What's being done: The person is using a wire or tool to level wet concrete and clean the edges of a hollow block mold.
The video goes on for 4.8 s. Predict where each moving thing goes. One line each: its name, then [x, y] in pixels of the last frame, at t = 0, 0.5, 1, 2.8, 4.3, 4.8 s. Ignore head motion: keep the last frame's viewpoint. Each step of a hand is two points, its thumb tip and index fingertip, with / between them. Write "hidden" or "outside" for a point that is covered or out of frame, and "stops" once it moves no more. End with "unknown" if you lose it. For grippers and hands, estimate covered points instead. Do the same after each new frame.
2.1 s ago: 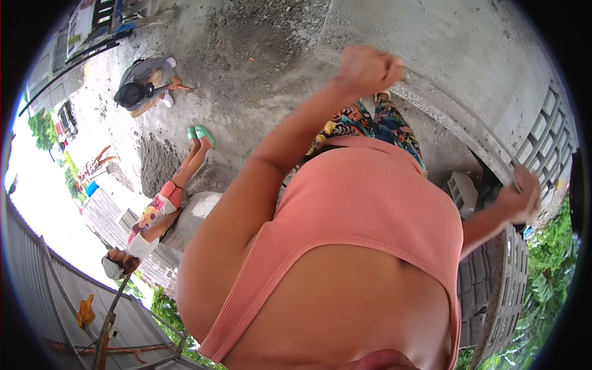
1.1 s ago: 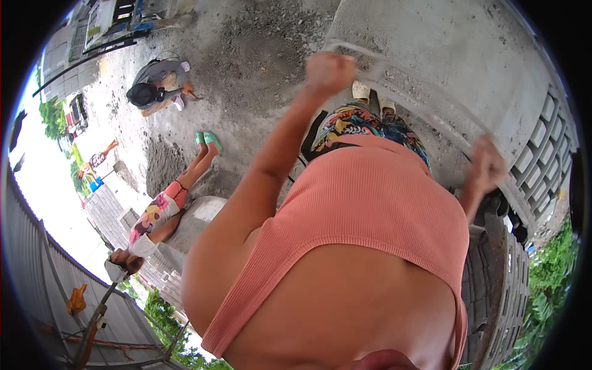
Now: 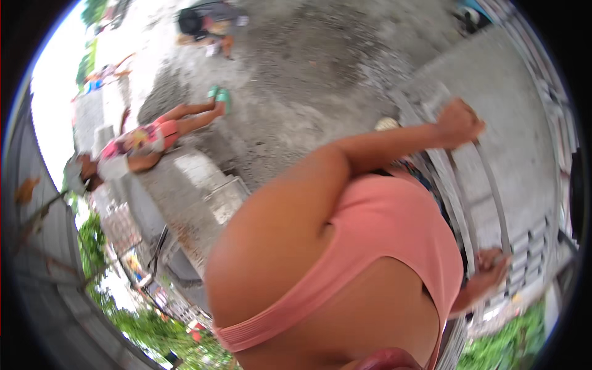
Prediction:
ladder-shaped metal frame: [472, 176] [469, 187] [464, 192] [456, 202] [448, 152] [464, 179]
left hand: [480, 133]/[469, 134] [472, 179]/[486, 164] [470, 170]/[479, 164] [488, 186]/[463, 180] [482, 132]/[460, 132] [497, 158]/[477, 155]
right hand: [504, 260]/[493, 252] [499, 258]/[487, 267] [497, 260]/[485, 271] [458, 279]/[439, 288] [460, 232]/[454, 232] [471, 267]/[454, 272]

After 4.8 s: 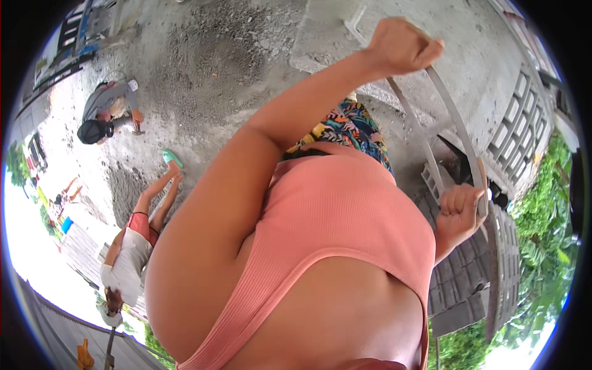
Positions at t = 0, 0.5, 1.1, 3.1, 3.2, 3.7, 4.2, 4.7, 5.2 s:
ladder-shaped metal frame: [421, 97] [410, 95] [398, 75] [361, 109] [355, 106] [321, 132] [328, 116] [315, 119] [314, 124]
left hand: [442, 52]/[418, 60] [423, 49]/[396, 52] [411, 25]/[390, 37] [355, 57]/[369, 67] [330, 62]/[349, 70] [300, 74]/[302, 103] [315, 61]/[314, 93] [306, 61]/[303, 88] [297, 56]/[296, 85]
right hand: [480, 186]/[464, 201] [454, 154]/[447, 153] [458, 141]/[449, 124] [309, 188]/[336, 145] [295, 187]/[321, 145] [276, 185]/[288, 164] [283, 181]/[295, 150] [265, 182]/[282, 159] [263, 186]/[279, 163]

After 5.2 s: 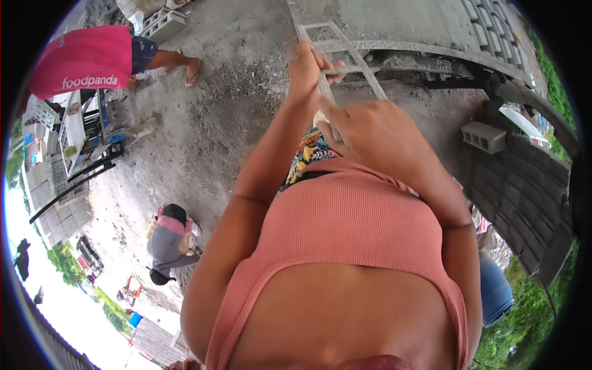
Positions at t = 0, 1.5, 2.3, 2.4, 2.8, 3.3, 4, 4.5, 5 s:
ladder-shaped metal frame: [344, 70] [336, 92] [342, 83] [348, 98] [350, 93] [359, 100] [355, 77] [360, 72] [380, 81]
left hand: [305, 42]/[316, 61] [311, 75]/[310, 78] [314, 57]/[336, 76] [320, 72]/[335, 81] [326, 72]/[349, 92] [330, 73]/[350, 89] [331, 59]/[344, 70] [332, 45]/[348, 49] [345, 45]/[346, 36]
right hand: [330, 129]/[334, 103] [350, 73]/[354, 59] [356, 71]/[359, 56] [362, 80]/[365, 64] [366, 82]/[368, 66] [372, 78]/[372, 64] [374, 64]/[367, 51] [390, 145]/[378, 95] [390, 148]/[379, 119]

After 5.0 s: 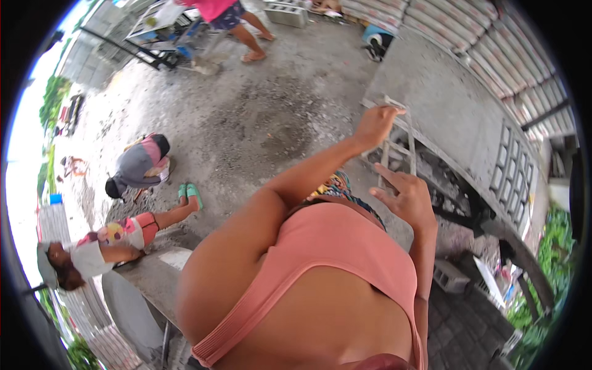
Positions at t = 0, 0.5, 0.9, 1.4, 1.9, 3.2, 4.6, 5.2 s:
ladder-shaped metal frame: [399, 146] [417, 138] [437, 131] [455, 137] [452, 126] [456, 94] [452, 101] [453, 111]
left hand: [393, 113]/[398, 110] [418, 125]/[403, 137] [432, 119]/[421, 139] [450, 140]/[431, 145] [448, 131]/[436, 139] [439, 87]/[437, 83] [437, 89]/[440, 86] [441, 111]/[444, 100]
right hand: [377, 190]/[382, 164] [422, 172]/[432, 169] [487, 164]/[484, 149] [503, 162]/[503, 154] [510, 150]/[507, 136] [504, 114]/[507, 97] [497, 116]/[504, 109] [516, 165]/[509, 127]

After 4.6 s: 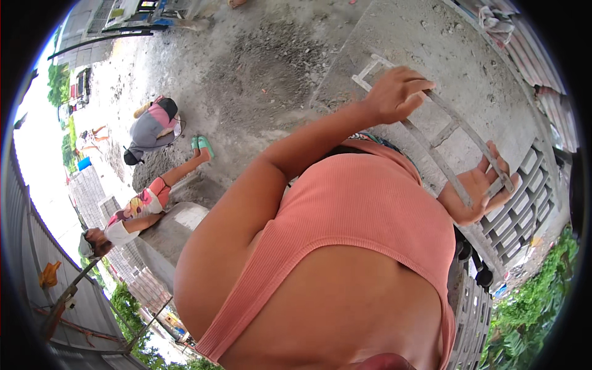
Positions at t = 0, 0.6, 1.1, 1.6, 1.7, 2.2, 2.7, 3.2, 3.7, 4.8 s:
ladder-shaped metal frame: [433, 125] [414, 157] [362, 165] [346, 167] [348, 164] [324, 163] [314, 142] [334, 121] [331, 114] [326, 142]
left hand: [420, 93]/[432, 83] [404, 140]/[427, 112] [373, 141]/[402, 137] [357, 137]/[370, 137] [357, 134]/[362, 136] [337, 131]/[329, 132] [334, 123]/[332, 123] [350, 103]/[343, 104] [352, 97]/[335, 100] [342, 116]/[327, 122]
right hand: [490, 194]/[518, 175] [435, 300]/[482, 239] [334, 244]/[359, 233] [306, 214]/[324, 225] [310, 207]/[321, 218] [285, 189]/[290, 202] [271, 170]/[271, 184] [284, 148]/[283, 165] [280, 146]/[280, 164] [284, 183]/[293, 200]

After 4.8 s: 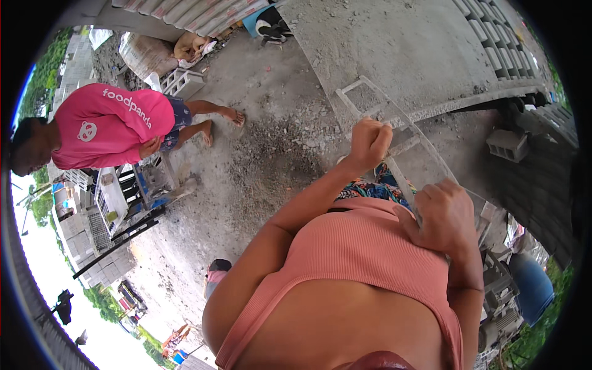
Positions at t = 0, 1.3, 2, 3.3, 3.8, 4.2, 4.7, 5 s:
ladder-shaped metal frame: [398, 141] [410, 133] [409, 122] [400, 111] [403, 103] [389, 119] [388, 109] [395, 133]
left hand: [384, 116]/[377, 135] [398, 105]/[391, 128] [402, 99]/[394, 121] [381, 88]/[374, 104] [384, 71]/[376, 89] [373, 90]/[368, 108] [380, 89]/[373, 106] [386, 104]/[378, 123]
right hand: [407, 195]/[425, 200] [417, 188]/[431, 198] [415, 187]/[433, 191] [400, 159]/[413, 169] [405, 137]/[417, 153] [387, 166]/[401, 177] [391, 160]/[407, 174] [408, 178]/[426, 191]

